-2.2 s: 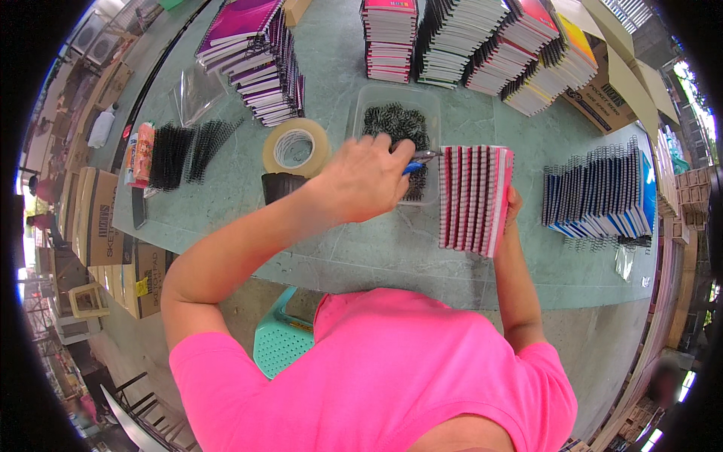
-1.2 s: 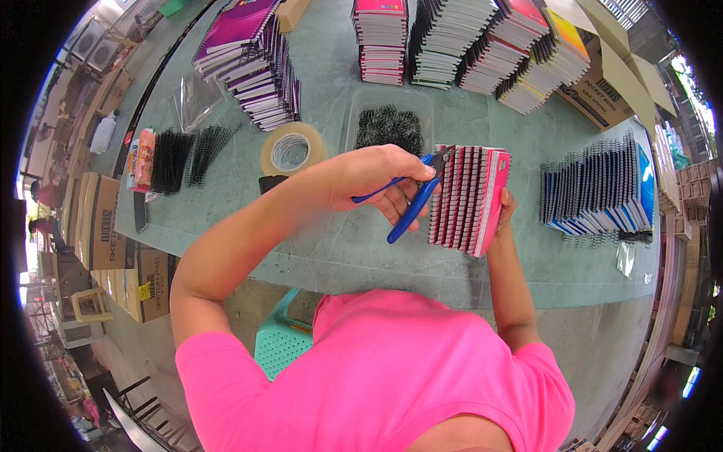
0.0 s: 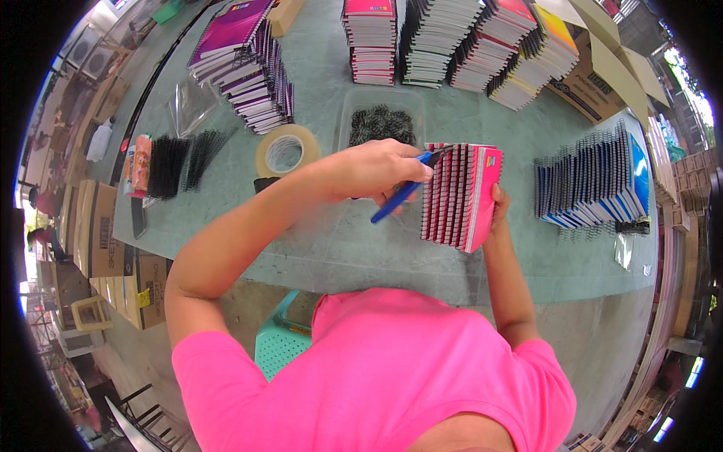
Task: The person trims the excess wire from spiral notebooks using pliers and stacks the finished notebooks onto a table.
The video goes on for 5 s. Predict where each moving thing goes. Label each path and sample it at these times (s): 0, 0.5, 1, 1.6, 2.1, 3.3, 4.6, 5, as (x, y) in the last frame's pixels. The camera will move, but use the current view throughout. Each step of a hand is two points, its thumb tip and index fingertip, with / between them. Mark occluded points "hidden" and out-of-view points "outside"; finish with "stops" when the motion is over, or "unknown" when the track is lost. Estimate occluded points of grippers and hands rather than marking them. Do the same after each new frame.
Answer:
blue-handled pliers: (416, 175) (427, 178) (438, 194) (383, 232) (382, 239) stops
bundle of pink spiral notebooks: (461, 195) (460, 200) (464, 204) (472, 200) (423, 148) outside stops
left hand: (425, 172)/(419, 183) (433, 179)/(427, 191) (438, 170)/(452, 203) (381, 244)/(378, 219) (422, 141)/(386, 100) (313, 12)/(319, 8) (594, 166)/(580, 158) (600, 145)/(583, 134)
right hand: (497, 188)/(460, 172) (494, 190)/(459, 175) (496, 196)/(455, 179) (498, 195)/(479, 184) (439, 131)/(416, 136) (415, 40)/(391, 28) (689, 265)/(681, 229) (646, 167)/(623, 160)

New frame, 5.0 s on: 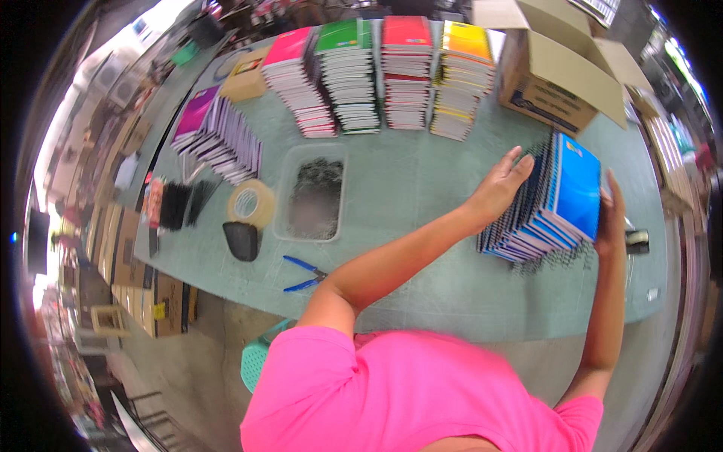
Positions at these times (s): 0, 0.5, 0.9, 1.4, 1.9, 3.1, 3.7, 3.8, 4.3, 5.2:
bundle of blue spiral notebooks: (561, 190) (569, 193) (537, 178) (536, 188) (567, 242) (583, 246) (533, 365) (520, 365) (439, 337) (438, 334)
stack of blue spiral notebooks: (511, 232) (515, 234) (496, 228) (497, 246) (509, 270) (529, 264) stops
left hand: (525, 161)/(518, 152) (376, 193)/(376, 185) (469, 185)/(464, 191) (490, 208)/(501, 207) (506, 215)/(505, 221) (594, 223)/(572, 194) (552, 326)/(549, 301) (541, 324)/(535, 309) (469, 288)/(477, 315) (468, 286)/(472, 314)
right hand: (610, 174)/(584, 172) (662, 218)/(665, 188) (532, 229)/(516, 222) (543, 233)/(518, 223) (573, 279)/(553, 261) (617, 226)/(588, 223) (564, 383)/(553, 345) (548, 383)/(538, 349) (403, 343)/(475, 353) (400, 336)/(475, 355)

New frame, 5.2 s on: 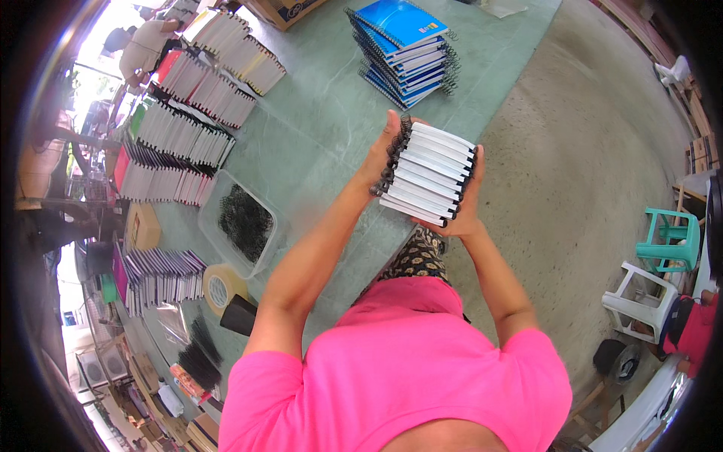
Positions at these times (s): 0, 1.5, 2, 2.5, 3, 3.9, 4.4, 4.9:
blue-handled pliers: (289, 279) (289, 279) (318, 270) (318, 268) (281, 267) (238, 223) (234, 225) (230, 226)
bundle of blue spiral notebooks: (427, 173) (279, 197) (322, 169) (322, 169) (332, 159) (307, 181) (305, 183) (299, 183)
left hand: (387, 113)/(429, 130) (274, 216)/(224, 205) (328, 291)/(304, 260) (319, 284)/(308, 271) (283, 275)/(274, 266) (234, 239)/(223, 221) (231, 244)/(219, 224) (228, 245)/(217, 227)
right hand: (412, 219)/(477, 147) (296, 157)/(278, 171) (331, 130)/(310, 149) (332, 151)/(308, 160) (337, 156)/(327, 157) (307, 127)/(288, 155) (297, 133)/(288, 159) (292, 134)/(286, 160)

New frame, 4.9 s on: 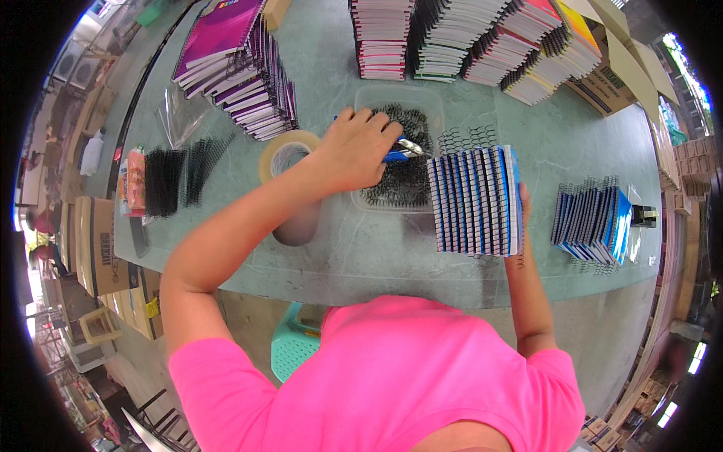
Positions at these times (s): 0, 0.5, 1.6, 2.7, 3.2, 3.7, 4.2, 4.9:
blue-handled pliers: (400, 151) (403, 159) (406, 140) (413, 161) (415, 159) (418, 154) stops
left hand: (377, 161)/(392, 137) (383, 164)/(395, 143) (421, 166)/(411, 158) (401, 168)/(404, 142) (393, 167)/(406, 142) (397, 159)/(411, 135) (401, 157)/(414, 130) (407, 158)/(415, 134)

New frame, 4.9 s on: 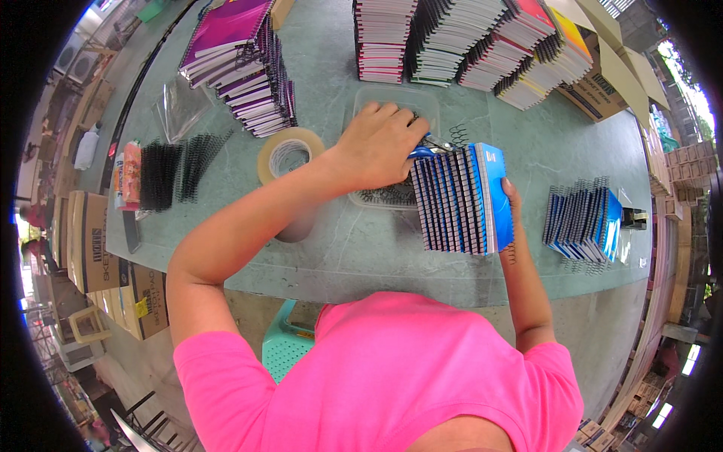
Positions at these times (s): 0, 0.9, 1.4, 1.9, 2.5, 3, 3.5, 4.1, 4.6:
blue-handled pliers: (421, 148) (417, 151) (393, 184) (410, 167) (414, 169) (430, 177) (437, 180) (445, 181) (454, 182)
bundle of blue spiral notebooks: (462, 199) (461, 202) (481, 205) (482, 207) (477, 209) (477, 218) stops
left hand: (405, 155)/(414, 132) (406, 164)/(406, 143) (405, 177)/(404, 196) (412, 179)/(397, 161) (423, 179)/(399, 178) (435, 181)/(417, 188) (444, 191)/(419, 197) (457, 188)/(428, 188) (461, 196)/(434, 180)
right hand: (505, 179)/(469, 175) (501, 181)/(468, 176) (523, 189)/(489, 174) (532, 201)/(495, 176) (529, 201)/(492, 177) (530, 210)/(494, 182) (526, 212)/(488, 186) stops

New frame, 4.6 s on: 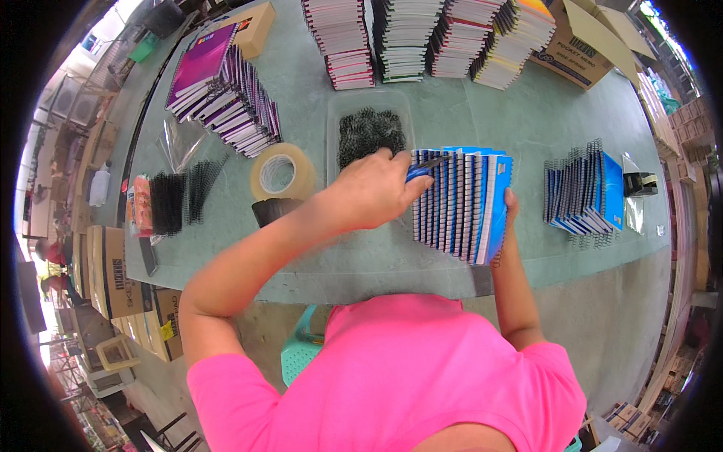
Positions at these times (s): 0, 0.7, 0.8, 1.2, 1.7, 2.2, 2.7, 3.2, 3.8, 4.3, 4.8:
blue-handled pliers: (420, 171) (436, 203) (437, 203) (443, 201) (451, 203) (392, 262) (389, 270) stops
bundle of blue spiral notebooks: (462, 205) (469, 212) (466, 212) (471, 207) (472, 211) (481, 245) (446, 303) (435, 285) (493, 245) (471, 198) (480, 210)
left hand: (427, 183)/(402, 173) (443, 173)/(445, 219) (443, 178)/(436, 201) (453, 178)/(442, 215) (461, 176)/(452, 219) (395, 271)/(388, 247) (437, 303)/(462, 255) (413, 297)/(433, 257) (464, 269)/(465, 204) (460, 134)/(481, 161) (473, 146)/(489, 181)
right hand: (507, 193)/(467, 175) (516, 199)/(469, 178) (514, 198)/(468, 176) (513, 198)/(470, 175) (514, 200)/(470, 178) (516, 230)/(481, 222) (439, 301)/(418, 282) (482, 236)/(442, 256) (504, 274)/(528, 224) (454, 244)/(521, 197) (453, 254)/(515, 198)

